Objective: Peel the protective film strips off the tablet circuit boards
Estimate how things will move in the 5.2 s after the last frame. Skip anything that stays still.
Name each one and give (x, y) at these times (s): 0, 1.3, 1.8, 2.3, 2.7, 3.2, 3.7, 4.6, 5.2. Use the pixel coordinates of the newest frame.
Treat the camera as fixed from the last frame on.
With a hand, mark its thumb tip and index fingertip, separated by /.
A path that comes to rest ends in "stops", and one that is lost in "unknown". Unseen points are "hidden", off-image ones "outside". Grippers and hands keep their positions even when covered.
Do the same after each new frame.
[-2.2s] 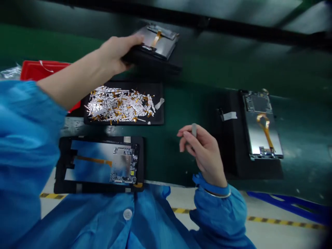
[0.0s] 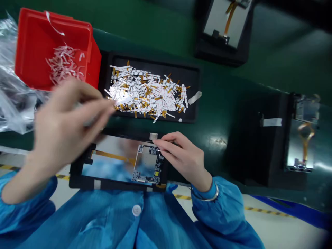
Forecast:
metal tweezers: (174, 144) (215, 142) (186, 134) (188, 134) (189, 135) (191, 136) (193, 137) (175, 198) (158, 204)
thin white flex strip with orange tab: (149, 143) (154, 141) (156, 142) (156, 142) (157, 143) (157, 144) (158, 143) (159, 145) (159, 145)
left hand: (116, 123)/(125, 114) (148, 145)/(158, 141) (151, 149)/(160, 145) (145, 158)/(156, 153) (145, 158)/(157, 152) (144, 157)/(160, 152) (145, 158)/(160, 153) (153, 180)/(154, 176) (155, 175)/(155, 179)
right hand: (163, 146)/(151, 145) (199, 140)/(191, 141) (171, 138)/(184, 134) (172, 136)/(184, 133) (170, 138)/(183, 134) (172, 137)/(184, 134) (171, 138)/(182, 136) (159, 189)/(163, 187) (156, 189)/(150, 187)

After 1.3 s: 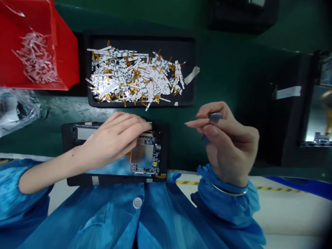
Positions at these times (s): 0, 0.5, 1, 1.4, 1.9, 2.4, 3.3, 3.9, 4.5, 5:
metal tweezers: (212, 123) (180, 119) (182, 118) (183, 119) (185, 120) (187, 121) (176, 187) (158, 194) (151, 190) (152, 195)
thin white flex strip with orange tab: (147, 131) (150, 132) (149, 132) (150, 133) (150, 133) (151, 133) (153, 135) stops
left hand: (139, 136)/(150, 130) (144, 140)/(153, 134) (138, 150)/(150, 144) (139, 150)/(150, 142) (138, 150)/(154, 142) (138, 150)/(154, 143) (151, 171)/(151, 167) (151, 167)/(151, 171) stops
right hand: (194, 123)/(184, 125) (162, 125)/(178, 119) (164, 123)/(179, 118) (162, 125)/(177, 120) (164, 124)/(178, 119) (163, 125)/(176, 122) (159, 180)/(162, 177) (155, 180)/(149, 179) (154, 181)/(151, 179) (155, 183)/(151, 182)

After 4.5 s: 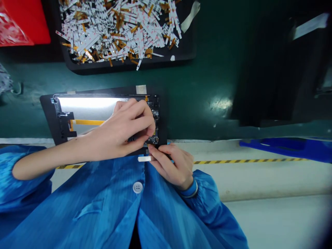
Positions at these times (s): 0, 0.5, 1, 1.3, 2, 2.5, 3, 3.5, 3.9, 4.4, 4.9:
metal tweezers: (150, 158) (152, 163) (152, 162) (149, 157) (150, 154) (154, 155) (154, 156) stops

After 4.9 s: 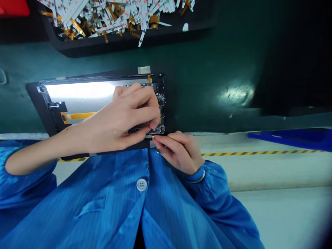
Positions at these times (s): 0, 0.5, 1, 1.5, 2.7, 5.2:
metal tweezers: (162, 149) (155, 143) (154, 145) (156, 143) (157, 144) hidden
right hand: (158, 142)/(156, 139) (154, 144)/(152, 138) (155, 144)/(150, 138) (156, 142)/(153, 137) (158, 144)/(155, 138) outside/(293, 106)

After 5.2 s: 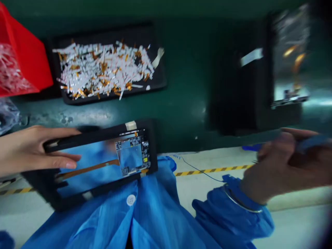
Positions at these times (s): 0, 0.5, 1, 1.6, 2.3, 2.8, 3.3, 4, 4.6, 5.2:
open tablet on wide black foam pad: (285, 61) (285, 61) (260, 77) (178, 141) (152, 150) (123, 154) stops
metal tweezers: (310, 143) (322, 114) (287, 97) (192, 155) (196, 123) (183, 132) (168, 88) (142, 111) (177, 107) (171, 121)
thin white flex strip with orange tab: hidden hidden hidden hidden hidden hidden (99, 78) (108, 129) (149, 107) (143, 129)
right hand: (240, 137)/(226, 134) (327, 103)/(289, 119) (295, 83)/(268, 103) (180, 159)/(178, 161) (185, 126)/(184, 132) (168, 134)/(174, 143) (147, 94)/(148, 89) (108, 118)/(126, 127) (158, 108)/(156, 111) (157, 125)/(148, 127)

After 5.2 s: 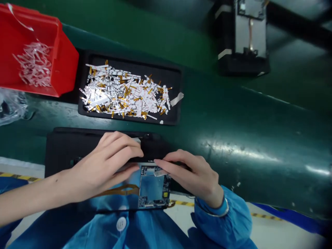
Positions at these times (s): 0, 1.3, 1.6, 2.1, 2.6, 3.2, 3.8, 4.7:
metal tweezers: (179, 166) (223, 155) (202, 149) (204, 151) (204, 151) (209, 152) (258, 212) (170, 229)
thin white flex strip with orange tab: (149, 163) (167, 162) (171, 166) (170, 167) (169, 165) (170, 165) (167, 166) (169, 172)
left hand: (137, 163)/(142, 157) (148, 175)/(161, 168) (148, 175)/(159, 171) (151, 177)/(161, 175) (149, 183)/(161, 177) (149, 178)/(165, 172) (145, 175)/(163, 176) (172, 209)/(163, 205)
right hand: (163, 164)/(155, 162) (218, 148)/(208, 158) (179, 156)/(194, 149) (179, 157)/(195, 153) (180, 157)/(194, 153) (182, 159)/(198, 155) (269, 210)/(240, 217) (160, 207)/(163, 208)

